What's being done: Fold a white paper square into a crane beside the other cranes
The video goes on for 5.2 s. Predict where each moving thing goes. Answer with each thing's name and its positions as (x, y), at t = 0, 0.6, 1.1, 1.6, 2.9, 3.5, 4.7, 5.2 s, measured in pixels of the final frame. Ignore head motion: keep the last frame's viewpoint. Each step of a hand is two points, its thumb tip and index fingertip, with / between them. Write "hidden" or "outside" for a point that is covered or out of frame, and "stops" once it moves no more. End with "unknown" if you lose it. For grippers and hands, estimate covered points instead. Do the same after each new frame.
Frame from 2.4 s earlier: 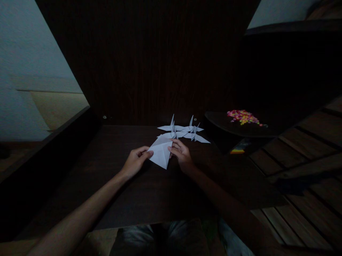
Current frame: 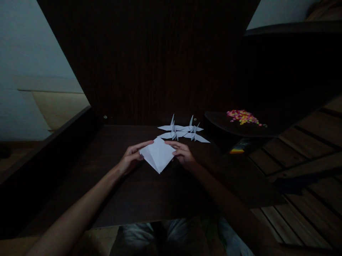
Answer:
partly folded white paper square: (159, 155) (160, 155) (158, 153) (158, 152) (160, 157) (157, 158) (159, 162) (158, 158)
left hand: (143, 158)/(153, 143) (150, 153)/(153, 142) (146, 157)/(152, 141) (145, 153)/(151, 144) (149, 150)/(151, 150) (151, 152)/(152, 154) (155, 157)/(155, 157) (152, 153)/(152, 153)
right hand: (174, 154)/(166, 144) (173, 156)/(165, 143) (173, 156)/(165, 143) (171, 154)/(165, 143) (168, 147)/(172, 154) (165, 153)/(165, 155) (164, 156)/(163, 148) (163, 155)/(163, 148)

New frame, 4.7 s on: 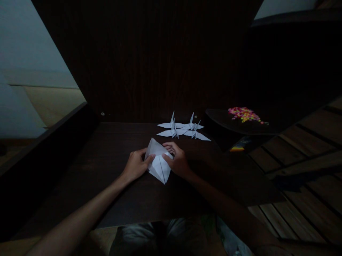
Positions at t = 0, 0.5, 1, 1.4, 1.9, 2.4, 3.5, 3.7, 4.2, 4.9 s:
partly folded white paper square: (159, 161) (157, 156) (154, 151) stops
left hand: (155, 155)/(155, 156) (152, 152)/(151, 152) (148, 151)/(144, 140) (147, 149)/(142, 140) (145, 145)/(143, 144) (146, 148)/(143, 143) (137, 139)/(138, 141) (134, 138)/(136, 142) (134, 136)/(137, 139) (134, 137)/(137, 137)
right hand: (164, 155)/(163, 146) (163, 154)/(163, 146) (164, 151)/(168, 140) (163, 154)/(166, 143) (163, 156)/(163, 146) (166, 153)/(164, 146) (164, 153)/(163, 147) stops

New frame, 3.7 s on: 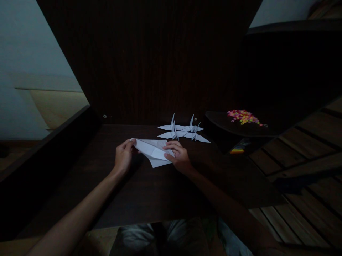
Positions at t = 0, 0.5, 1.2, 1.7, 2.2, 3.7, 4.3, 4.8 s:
partly folded white paper square: (154, 151) (155, 150) (155, 152) (160, 170) (160, 174) (160, 174) (156, 189) (155, 189)
left hand: (136, 140)/(137, 143) (135, 138)/(138, 140) (135, 139)/(138, 139) (150, 147)/(152, 148) (154, 153)/(154, 151) (158, 156)/(158, 154) (162, 163)/(160, 166) (163, 164)/(161, 167)
right hand: (165, 154)/(163, 150) (165, 154)/(164, 150) (165, 155)/(164, 150) (159, 159)/(159, 157) stops

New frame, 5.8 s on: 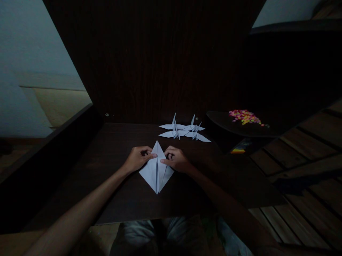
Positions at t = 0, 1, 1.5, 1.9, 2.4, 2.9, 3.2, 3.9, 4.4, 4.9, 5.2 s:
left hand: (157, 156)/(155, 155) (155, 164)/(150, 165) (155, 163)/(150, 163) (155, 163)/(150, 164) (155, 163)/(150, 163) (155, 162)/(150, 163) (156, 162)/(150, 163) (156, 161)/(151, 163) (157, 162)/(151, 163) (155, 162)/(149, 163) (155, 163)/(153, 155)

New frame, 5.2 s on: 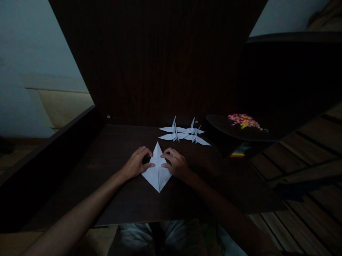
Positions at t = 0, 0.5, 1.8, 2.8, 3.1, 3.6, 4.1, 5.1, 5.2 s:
left hand: (155, 165)/(152, 157) (154, 165)/(159, 158) (157, 181)/(159, 156) (158, 180)/(159, 156) (156, 172)/(159, 157) (156, 175)/(152, 150) (153, 169)/(152, 150) (151, 161)/(154, 158) (150, 162)/(155, 158)
right hand: (162, 165)/(160, 158) (162, 166)/(158, 161) (163, 186)/(158, 159) (161, 177)/(158, 159) (161, 174)/(159, 160) (160, 178)/(157, 160) (160, 176)/(152, 165) unknown

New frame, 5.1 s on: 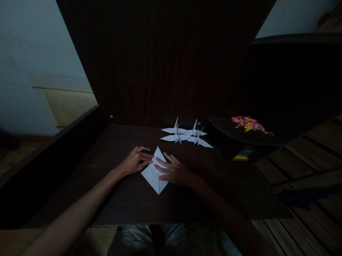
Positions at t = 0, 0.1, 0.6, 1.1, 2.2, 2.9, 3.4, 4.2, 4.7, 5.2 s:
partly folded white paper square: (157, 171) (157, 172) (157, 171) (157, 171) (155, 170) (159, 171) (159, 171) (157, 165) (157, 167) (160, 163)
left hand: (152, 162)/(156, 159) (152, 163)/(156, 159) (151, 163)/(155, 159) (151, 162)/(155, 156) (151, 163)/(156, 157) (152, 174)/(158, 153) (154, 182)/(157, 151) (156, 167)/(156, 142) (159, 165)/(158, 148) (158, 158)/(152, 143)

